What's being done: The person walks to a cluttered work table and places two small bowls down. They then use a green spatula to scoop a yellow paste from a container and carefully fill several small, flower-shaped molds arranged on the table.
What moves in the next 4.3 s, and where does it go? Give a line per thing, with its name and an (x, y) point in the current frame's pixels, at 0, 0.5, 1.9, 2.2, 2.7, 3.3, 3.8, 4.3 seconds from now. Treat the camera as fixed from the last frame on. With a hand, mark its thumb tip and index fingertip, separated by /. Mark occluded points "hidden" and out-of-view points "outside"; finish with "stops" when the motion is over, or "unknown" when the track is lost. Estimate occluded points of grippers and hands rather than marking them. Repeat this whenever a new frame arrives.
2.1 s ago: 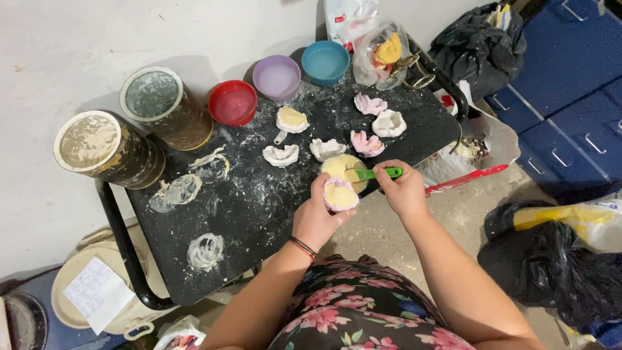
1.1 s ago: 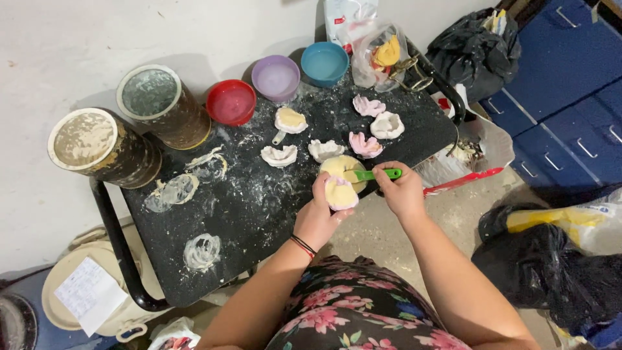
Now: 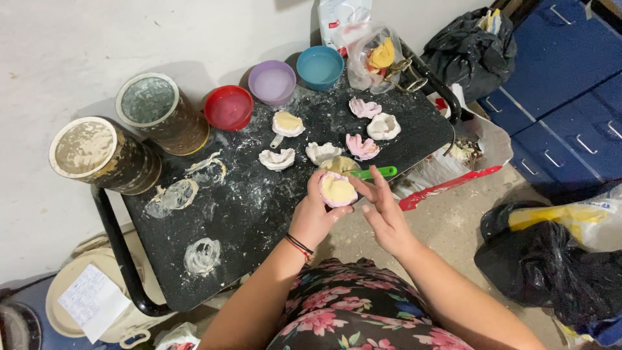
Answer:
right hand: (367, 208)/(373, 168) (373, 217)/(381, 171) (380, 159)/(375, 156) (374, 160)/(371, 164) (377, 159)/(375, 165) stops

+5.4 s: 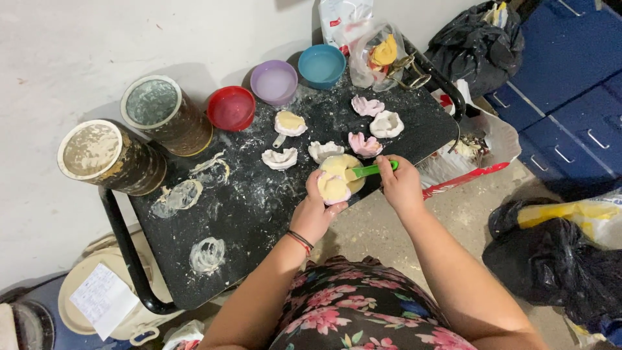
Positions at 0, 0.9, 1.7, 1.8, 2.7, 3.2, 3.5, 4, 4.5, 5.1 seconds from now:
pink mold filled with yellow paste: (334, 189) (333, 185) (323, 180) (316, 180) (330, 187) (333, 190) stops
left hand: (348, 203)/(320, 172) (346, 200)/(318, 168) (335, 195)/(306, 162) (329, 193)/(298, 163) (344, 201)/(314, 171) (345, 203)/(317, 173) stops
right hand: (381, 158)/(377, 164) (370, 192)/(372, 164) (387, 197)/(404, 152) (373, 207)/(384, 158) (371, 184)/(403, 157) (373, 164)/(371, 160) stops

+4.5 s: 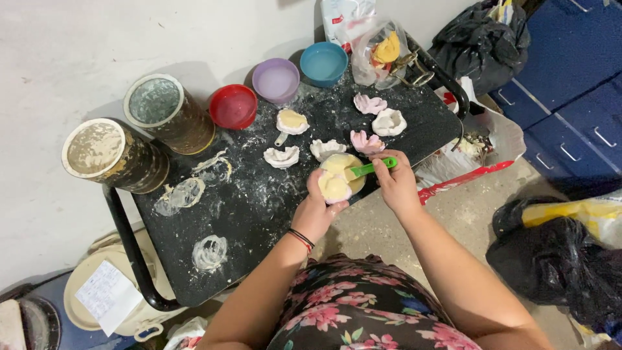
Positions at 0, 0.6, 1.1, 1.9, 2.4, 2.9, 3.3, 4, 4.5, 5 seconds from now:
pink mold filled with yellow paste: (335, 188) (335, 189) (335, 188) (335, 189) (334, 188) (330, 188) (317, 180) (306, 177) (311, 180) (322, 178)
green-handled spatula: (370, 167) (370, 167) (370, 167) (371, 167) (370, 167) (370, 170) (364, 179) (371, 170) (369, 184) (377, 170)
left hand: (349, 203)/(320, 172) (348, 202)/(320, 172) (347, 202)/(319, 171) (347, 202)/(321, 172) (347, 202)/(320, 173) (344, 204)/(315, 170) (335, 194)/(298, 167) (322, 190)/(286, 162) (327, 192)/(293, 167) (337, 193)/(301, 161)
right hand: (376, 161)/(373, 157) (376, 160)/(373, 157) (376, 160)/(372, 157) (377, 161)/(373, 159) (376, 160)/(374, 158) (370, 171)/(368, 163) (371, 183)/(367, 176) (389, 169)/(385, 163) (386, 179)/(382, 176) (405, 168)/(396, 166)

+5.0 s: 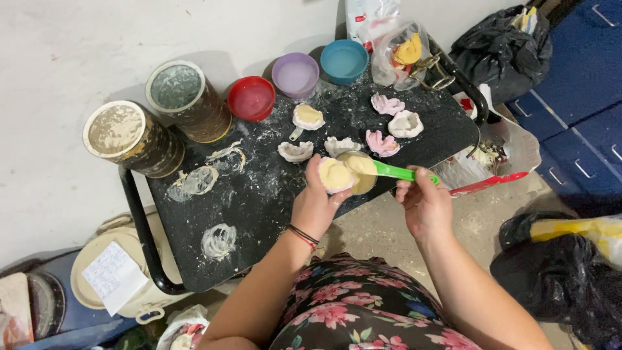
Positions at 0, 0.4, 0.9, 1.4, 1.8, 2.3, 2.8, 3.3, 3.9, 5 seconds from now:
pink mold filled with yellow paste: (336, 175) (346, 174) (345, 175) (349, 176) (347, 175) (328, 169) (322, 171) (331, 173) (350, 173) (349, 173)
green-handled spatula: (392, 171) (378, 184) (384, 192) (392, 186) (380, 195) (395, 172) (375, 190) (395, 177) (387, 187) (405, 187)
left hand: (350, 190)/(316, 157) (361, 190)/(328, 156) (359, 191)/(327, 156) (364, 193)/(331, 155) (362, 191)/(330, 156) (343, 183)/(310, 152) (340, 182)/(306, 156) (345, 188)/(313, 156) (364, 189)/(333, 153) (362, 188)/(331, 153)
right hand: (419, 171)/(410, 168) (390, 199)/(392, 187) (395, 210)/(395, 198) (404, 203)/(402, 192) (394, 210)/(390, 199) (410, 184)/(406, 176) (386, 192)/(383, 184) (421, 182)/(412, 177) (398, 203)/(398, 190) (422, 201)/(422, 189)

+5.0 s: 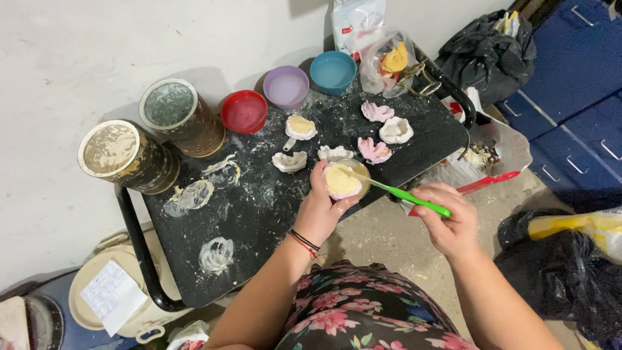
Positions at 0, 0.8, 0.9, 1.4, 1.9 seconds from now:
pink mold filled with yellow paste: (342, 181) (348, 183) (348, 182) (344, 180) (326, 135)
green-handled spatula: (398, 192) (385, 183) (384, 187) (407, 174) (373, 182)
left hand: (356, 196)/(324, 162) (363, 200)/(331, 164) (366, 200)/(333, 161) (360, 201)/(330, 160) (339, 149)/(312, 118)
right hand: (415, 206)/(414, 193) (401, 195)/(401, 187) (397, 197)/(396, 187) (424, 188)/(424, 177) (387, 180)/(394, 160)

